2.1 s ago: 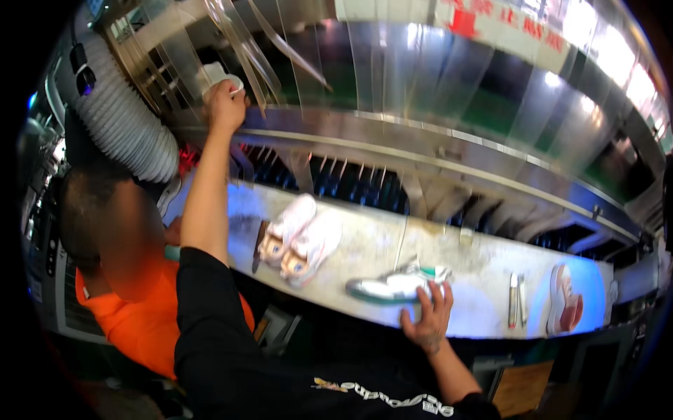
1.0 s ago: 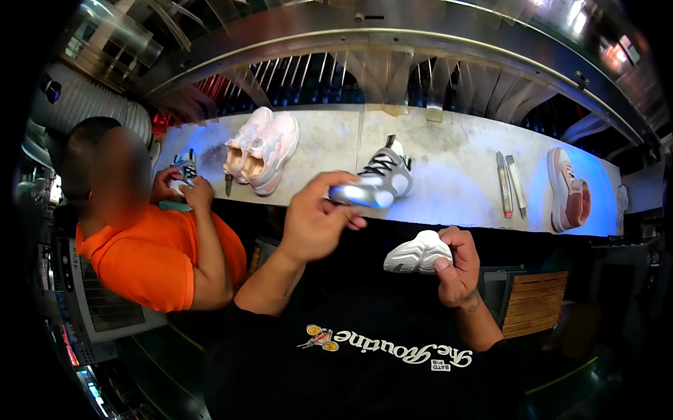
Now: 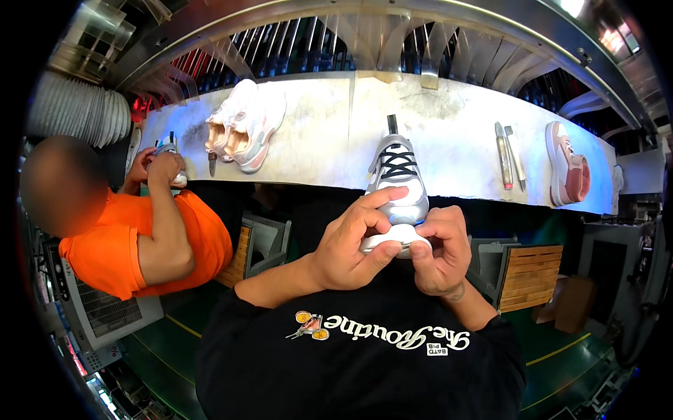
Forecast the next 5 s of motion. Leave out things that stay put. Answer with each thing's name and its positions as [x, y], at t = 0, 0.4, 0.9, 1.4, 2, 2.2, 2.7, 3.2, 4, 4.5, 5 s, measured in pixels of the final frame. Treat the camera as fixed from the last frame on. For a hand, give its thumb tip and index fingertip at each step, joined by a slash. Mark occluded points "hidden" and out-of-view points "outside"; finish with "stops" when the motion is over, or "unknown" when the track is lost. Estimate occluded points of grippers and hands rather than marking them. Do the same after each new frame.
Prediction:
white shoe sole: [397, 243] [392, 230] [398, 224] [418, 226] [391, 234] [393, 237] [396, 243] [395, 233] [397, 229] stops
gray and white sneaker upper with black laces: [397, 178] [395, 177] [394, 177] [422, 178] [397, 178] [401, 182] [402, 187] [403, 184] [407, 184] [411, 180] [410, 179]
left hand: [397, 251]/[383, 230] [388, 236]/[377, 225] [391, 223]/[399, 191] [396, 230]/[384, 223] [387, 249]/[374, 232] [394, 250]/[379, 230] [399, 257]/[379, 234] [392, 243]/[372, 224] [392, 237]/[375, 221] [390, 230]/[367, 217] [386, 232]/[357, 222]
right hand: [407, 245]/[417, 230] [408, 229]/[415, 217] unknown

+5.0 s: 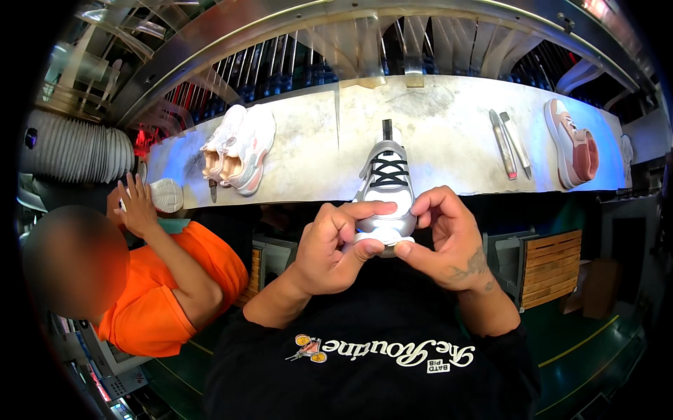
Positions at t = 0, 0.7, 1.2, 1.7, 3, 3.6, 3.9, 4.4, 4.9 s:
white shoe sole: [384, 237] [381, 245] [401, 247] [371, 252] [386, 259] [412, 240] stops
gray and white sneaker upper with black laces: [387, 184] [392, 184] [389, 191] [371, 196] [377, 209] [407, 199] [408, 199] [413, 198] [414, 194]
left hand: [377, 243]/[345, 235] [402, 253]/[373, 236] [416, 257]/[398, 225] [387, 260]/[357, 237] [399, 266]/[369, 252] [409, 248]/[388, 226] [410, 243]/[388, 221] [411, 249]/[389, 224] [412, 246]/[393, 215]
right hand: [392, 251]/[412, 212] [396, 240]/[435, 219] [412, 243]/[427, 207] [379, 258]/[383, 211] [390, 270]/[400, 222] [462, 245]/[448, 201] [465, 251]/[450, 203] [473, 248]/[458, 205] [479, 245]/[462, 204]

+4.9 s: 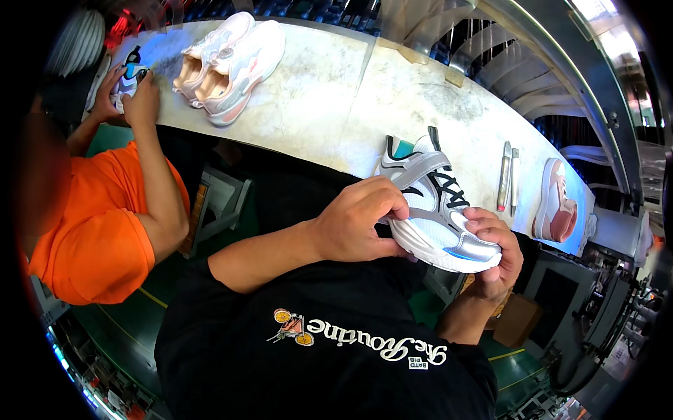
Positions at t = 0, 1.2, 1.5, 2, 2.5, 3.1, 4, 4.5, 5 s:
white shoe sole: [414, 246] [409, 247] [408, 248] [411, 265] [407, 266] [414, 263] [418, 262] [420, 259] [424, 255]
gray and white sneaker upper with black laces: [433, 202] [429, 200] [430, 202] [433, 222] [434, 224] [434, 222] [436, 217] stops
left hand: [405, 248]/[404, 215] [396, 241]/[390, 220] [393, 235]/[391, 213] [415, 246]/[447, 203] [418, 247]/[447, 208] [420, 243]/[451, 212] [426, 244]/[454, 214] [429, 244]/[452, 214] [434, 240]/[455, 213]
right hand: [489, 281]/[477, 231] [483, 286]/[474, 235] [479, 290]/[472, 240] [446, 305]/[454, 255] [437, 300]/[449, 257] [432, 297]/[460, 220] [430, 287]/[474, 217] [426, 279]/[476, 214] [429, 262]/[477, 210]

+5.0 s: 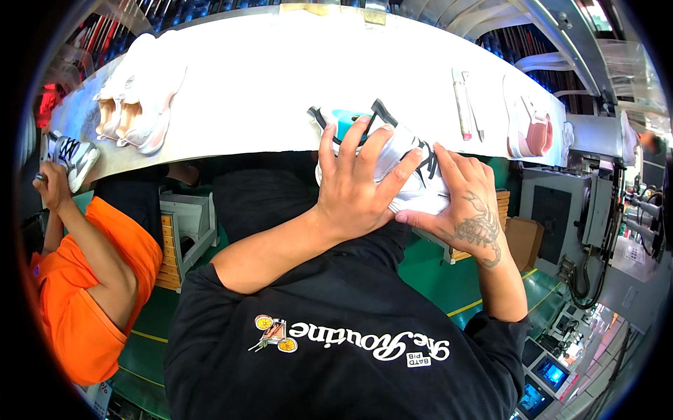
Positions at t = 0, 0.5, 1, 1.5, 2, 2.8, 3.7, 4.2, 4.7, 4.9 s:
white shoe sole: [397, 211] [402, 210] [395, 222] [385, 234] [364, 239] [355, 241] [354, 267] [340, 268] [342, 260] [329, 259]
gray and white sneaker upper with black laces: [395, 164] [400, 164] [404, 172] [395, 176] [377, 174] [345, 167] [352, 184] [348, 183] [345, 177] [340, 173]
left hand: [403, 191]/[415, 156] [408, 189]/[416, 151] [402, 195]/[403, 150] [384, 197]/[378, 149] [360, 198]/[361, 141] [345, 279]/[336, 184] [364, 292]/[346, 217] [356, 291]/[338, 211] [351, 300]/[336, 217] [343, 295]/[325, 211]
right hand: [405, 216]/[440, 146] [404, 200]/[436, 142] [438, 234]/[449, 158] [438, 238]/[435, 181] [420, 248]/[423, 193] [337, 249]/[363, 238] [346, 277]/[367, 268] [347, 275]/[361, 275] [342, 266]/[375, 248] [333, 264]/[361, 255]

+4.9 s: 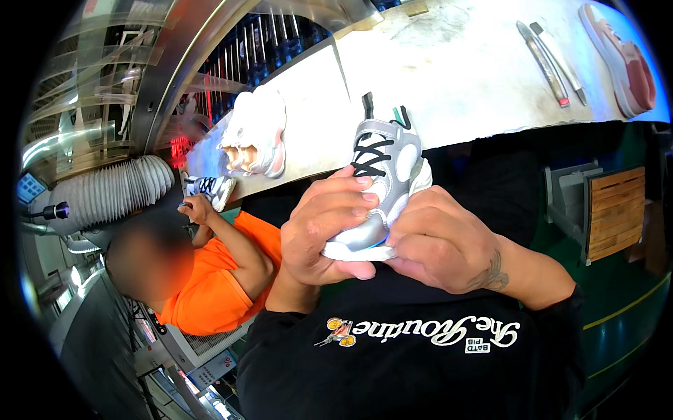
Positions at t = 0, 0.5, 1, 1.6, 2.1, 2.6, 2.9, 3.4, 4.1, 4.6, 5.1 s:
white shoe sole: [373, 253] [377, 244] [371, 237] [356, 203] [344, 179] [329, 165] [319, 161] [334, 197] [342, 238] [352, 249] [352, 258]
gray and white sneaker upper with black laces: [383, 178] [381, 173] [370, 173] [357, 153] [348, 134] [334, 131] [325, 129] [337, 162] [358, 183] [365, 195] [381, 196]
left hand: [384, 286]/[365, 213] [378, 277]/[359, 213] [352, 247]/[336, 212] [369, 232]/[319, 161] [355, 191]/[307, 138] [315, 182]/[285, 132] [308, 181]/[271, 124] [343, 222]/[283, 158] [378, 257]/[328, 190] [378, 273]/[343, 212] [400, 266]/[370, 217]
right hand: [391, 259]/[400, 252] [390, 249]/[415, 216] [369, 250]/[393, 207] [364, 207]/[380, 185] [364, 182]/[379, 156] [352, 170]/[360, 96] [347, 177]/[352, 97] [351, 210]/[358, 120] [358, 246]/[346, 172] [369, 256]/[353, 187] [371, 276]/[371, 195]

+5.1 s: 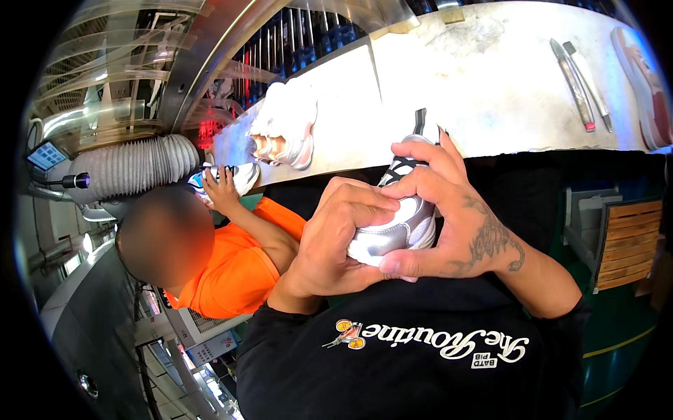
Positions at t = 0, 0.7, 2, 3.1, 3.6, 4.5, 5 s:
white shoe sole: [368, 256] [366, 198] [355, 169] [355, 117] [353, 101] [341, 159] [344, 155]
gray and white sneaker upper with black laces: [404, 199] [375, 161] [369, 137] [401, 101] [391, 102] [368, 163] [369, 160]
left hand: [413, 269]/[391, 219] [349, 216]/[304, 159] [355, 186]/[291, 116] [316, 65]/[351, 48] [325, 96]/[340, 60] [331, 149]/[335, 131] [332, 148]/[336, 123]
right hand: [384, 276]/[394, 198] [403, 213]/[410, 180] [391, 185]/[409, 158] [409, 60]/[415, 59] [403, 60]/[409, 62] [370, 167]/[385, 166] [368, 170]/[384, 169]

